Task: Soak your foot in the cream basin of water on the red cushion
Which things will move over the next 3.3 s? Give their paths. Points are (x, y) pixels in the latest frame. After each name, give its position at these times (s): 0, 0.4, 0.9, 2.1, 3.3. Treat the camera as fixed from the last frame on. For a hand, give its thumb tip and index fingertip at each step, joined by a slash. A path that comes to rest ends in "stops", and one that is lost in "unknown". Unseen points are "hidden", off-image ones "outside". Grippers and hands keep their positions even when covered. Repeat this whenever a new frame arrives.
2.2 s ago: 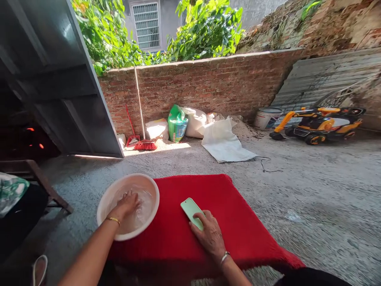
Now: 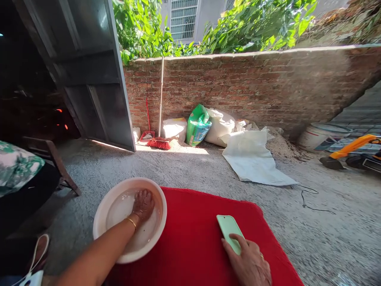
light green scrub brush: (232, 234) (184, 217) (193, 211) (179, 203) (226, 243)
left hand: (150, 198)/(151, 197) (150, 199)/(150, 197) (150, 199)/(151, 198) (150, 199)/(151, 197) (148, 207)/(151, 201)
right hand: (223, 238)/(225, 235) (184, 226)/(184, 222) (191, 218)/(192, 215) (177, 210)/(178, 206) (221, 249)/(221, 246)

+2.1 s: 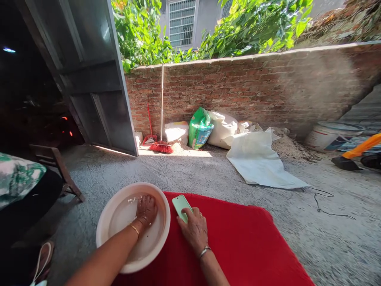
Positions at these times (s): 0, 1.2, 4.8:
light green scrub brush: (183, 209) (234, 252) (192, 244)
left hand: (153, 204)/(154, 203) (151, 213)/(155, 206) unknown
right hand: (181, 217)/(182, 212) (230, 259)/(230, 255) (197, 255)/(202, 246)

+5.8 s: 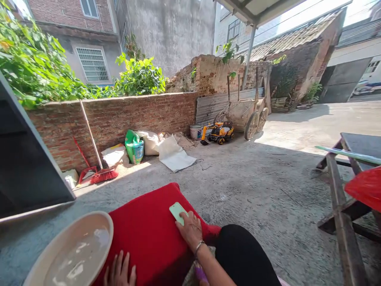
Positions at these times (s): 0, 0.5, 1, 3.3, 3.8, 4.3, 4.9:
light green scrub brush: (179, 214) (162, 238) (178, 226) hidden (154, 226) (154, 230) (161, 235)
right hand: (178, 222)/(178, 216) (164, 249)/(162, 241) (179, 235)/(178, 229) unknown

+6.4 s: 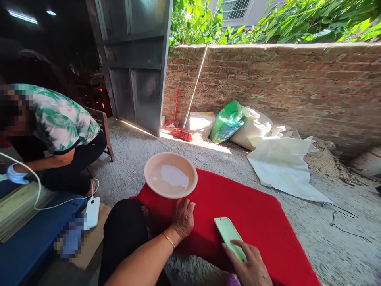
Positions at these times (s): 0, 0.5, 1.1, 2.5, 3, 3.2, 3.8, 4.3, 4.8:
light green scrub brush: (231, 238) (237, 237) (243, 235) hidden (228, 219) (242, 225) (230, 214) (208, 205) (221, 208)
left hand: (189, 211)/(195, 205) (189, 212)/(195, 205) (188, 213)/(194, 209) (190, 215)/(194, 214) stops

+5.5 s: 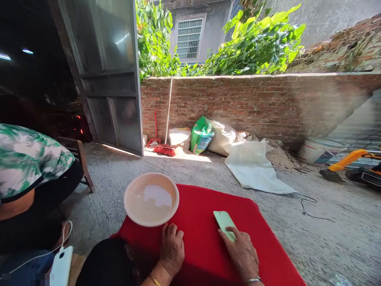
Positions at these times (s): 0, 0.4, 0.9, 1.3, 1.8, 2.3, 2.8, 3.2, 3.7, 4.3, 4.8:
light green scrub brush: (226, 226) (201, 216) (213, 224) (214, 219) (197, 214) (236, 220) (202, 209) (216, 213) (215, 209) (191, 205) (236, 218)
right hand: (222, 229)/(223, 229) (200, 222)/(202, 220) (209, 229)/(211, 228) (211, 224)/(213, 223) (196, 219)/(197, 217) (229, 220)/(232, 222) (200, 215)/(202, 213) (213, 217)/(214, 216) (211, 211)/(213, 212) (190, 211)/(191, 209) (233, 220)/(235, 221)

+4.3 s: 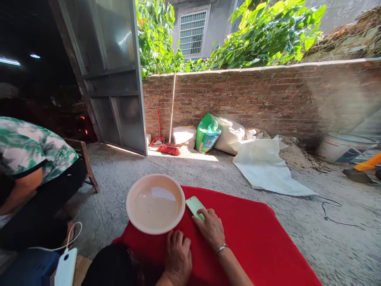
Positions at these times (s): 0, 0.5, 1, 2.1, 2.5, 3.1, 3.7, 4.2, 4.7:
light green scrub brush: (197, 209) (248, 223) (260, 235) (231, 228) (232, 231) (233, 235) (237, 234) (210, 243) (215, 248)
right hand: (196, 215)/(197, 213) (244, 226)/(247, 227) (255, 238)/(257, 238) (231, 235)/(231, 233) (231, 242)/(231, 239) (230, 243)/(231, 241) (232, 240)/(234, 240) (209, 256)/(211, 252) (215, 259)/(217, 255)

